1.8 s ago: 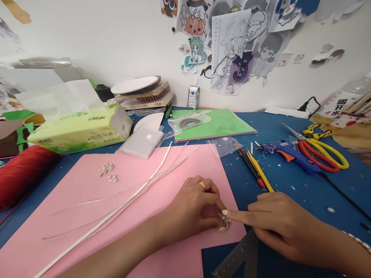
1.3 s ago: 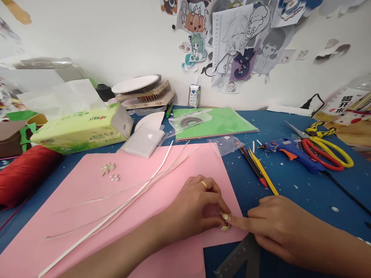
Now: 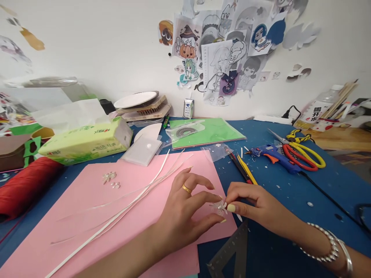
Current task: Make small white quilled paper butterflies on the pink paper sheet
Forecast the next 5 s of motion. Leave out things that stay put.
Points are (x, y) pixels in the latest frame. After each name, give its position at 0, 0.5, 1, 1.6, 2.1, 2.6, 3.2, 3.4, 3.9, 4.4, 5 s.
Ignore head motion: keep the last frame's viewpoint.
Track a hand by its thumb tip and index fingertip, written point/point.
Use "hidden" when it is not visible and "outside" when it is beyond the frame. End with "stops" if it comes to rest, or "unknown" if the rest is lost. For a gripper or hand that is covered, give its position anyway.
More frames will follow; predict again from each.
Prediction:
small white quilled paper butterfly: (222, 207) (222, 209) (236, 197) (236, 197) (243, 190) (245, 194) (241, 189) (229, 195) (224, 216) stops
left hand: (223, 216)/(221, 203) (229, 231)/(223, 202) (188, 173)/(192, 169) (189, 180)/(196, 171) (189, 180)/(194, 173) (188, 178)/(190, 167) (189, 182)/(198, 182) (192, 182)/(199, 184) (197, 184)/(203, 187) (196, 188)/(199, 179) (143, 157)/(134, 151)
right hand: (228, 205)/(227, 213) (227, 206)/(229, 213) (239, 179)/(233, 182) (241, 200)/(230, 184) (236, 195)/(234, 195) (240, 212)/(234, 195) (237, 195)/(232, 192) (229, 193)/(223, 189) (222, 194)/(215, 194) (239, 173)/(231, 177) (228, 226)/(211, 201)

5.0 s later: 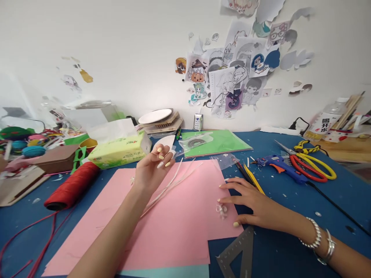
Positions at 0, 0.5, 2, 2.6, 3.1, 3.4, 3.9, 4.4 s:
small white quilled paper butterfly: (221, 211) (210, 220) (164, 179) (162, 188) (162, 187) (169, 182) stops
left hand: (167, 162)/(161, 157) (203, 200)/(211, 199) (203, 204)/(214, 207) (206, 206)/(216, 209) (209, 213)/(219, 216) (207, 212)/(219, 217) (207, 215)/(220, 226) (210, 204)/(231, 193)
right hand: (234, 225)/(220, 203) (218, 222)/(211, 213) (165, 179)/(167, 175) (162, 183)/(161, 176) (154, 192)/(154, 187) (147, 185)/(147, 182) (213, 181)/(207, 184) (228, 177)/(217, 174)

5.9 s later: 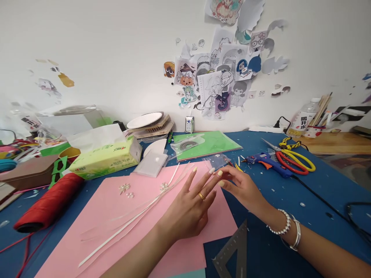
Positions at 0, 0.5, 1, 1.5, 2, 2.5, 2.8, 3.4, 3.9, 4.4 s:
left hand: (207, 209)/(218, 193) (208, 210)/(216, 199) (210, 210)/(215, 199) (209, 209)/(215, 201) (211, 213)/(217, 206) (213, 216)/(222, 212) (213, 214)/(222, 209) (214, 216)/(223, 212) (217, 220)/(226, 219) (213, 219)/(224, 218)
right hand: (219, 180)/(216, 176) (221, 177)/(221, 180) (225, 168)/(227, 177) (219, 178)/(220, 180) (219, 177)/(223, 185) (222, 177)/(226, 185) (222, 177)/(223, 181) (221, 181)/(225, 187) (220, 192)/(215, 197) (221, 196)/(216, 204)

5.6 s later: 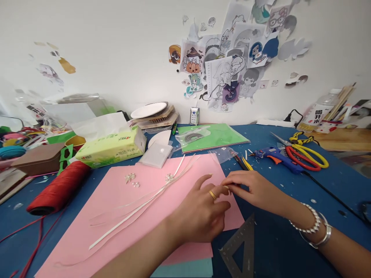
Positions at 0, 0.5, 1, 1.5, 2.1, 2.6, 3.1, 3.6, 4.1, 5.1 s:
left hand: (224, 211)/(233, 209) (203, 173)/(223, 175) (199, 167)/(221, 170) (204, 173)/(222, 175) (206, 175)/(219, 177) (209, 179)/(219, 186) (216, 186)/(222, 184) (217, 188)/(221, 186) (202, 173)/(208, 171) (204, 192)/(216, 178)
right hand: (229, 186)/(222, 191) (232, 178)/(224, 179) (234, 174)/(228, 177) (234, 180)/(230, 184) (233, 182)/(228, 184) (233, 177)/(231, 180) (220, 196)/(222, 194) (224, 196)/(226, 203) (218, 210)/(220, 212) (228, 188)/(220, 187)

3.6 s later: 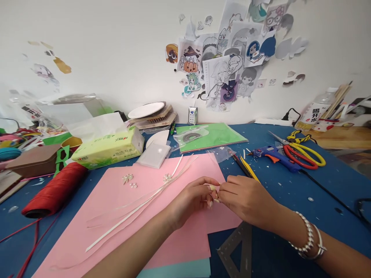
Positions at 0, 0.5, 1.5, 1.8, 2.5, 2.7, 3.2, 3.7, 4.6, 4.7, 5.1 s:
long white paper strip: (136, 214) (136, 214) (136, 214) (136, 214) (136, 214) (136, 214) (136, 214) (140, 191) (139, 190) (139, 192) (137, 196)
left hand: (214, 189)/(219, 186) (199, 173)/(205, 171) (202, 193)/(213, 178) (203, 191)/(213, 180) (210, 192)/(217, 184) (218, 203)/(219, 188) (187, 170)/(186, 167) (175, 171)/(178, 171) (173, 169)/(177, 172) (172, 170)/(178, 172) (171, 173)/(183, 166)
right hand: (222, 196)/(223, 202) (216, 210)/(218, 212) (226, 188)/(217, 187) (227, 188)/(220, 190) (231, 179)/(226, 179) (232, 177)/(228, 179) (233, 168)/(236, 177) (231, 171)/(219, 168) (229, 174)/(218, 167) (231, 172)/(219, 162) (227, 172)/(218, 162)

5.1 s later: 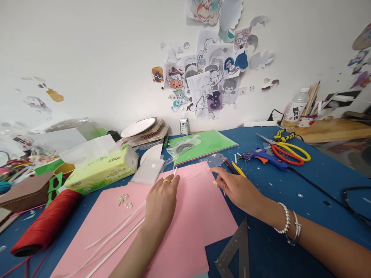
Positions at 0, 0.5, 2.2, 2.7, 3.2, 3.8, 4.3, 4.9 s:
long white paper strip: (131, 217) (124, 219) (229, 166) (221, 174) (211, 186) (210, 188) (197, 194) (197, 196)
left hand: (166, 188)/(178, 179) (195, 195)/(203, 187) unknown
right hand: (218, 181)/(210, 172) (212, 194)/(205, 182) (225, 161)/(220, 169) (224, 169)/(216, 168) (219, 187)/(201, 179) (215, 194)/(197, 189) (207, 209)/(203, 195) (209, 201)/(206, 211)

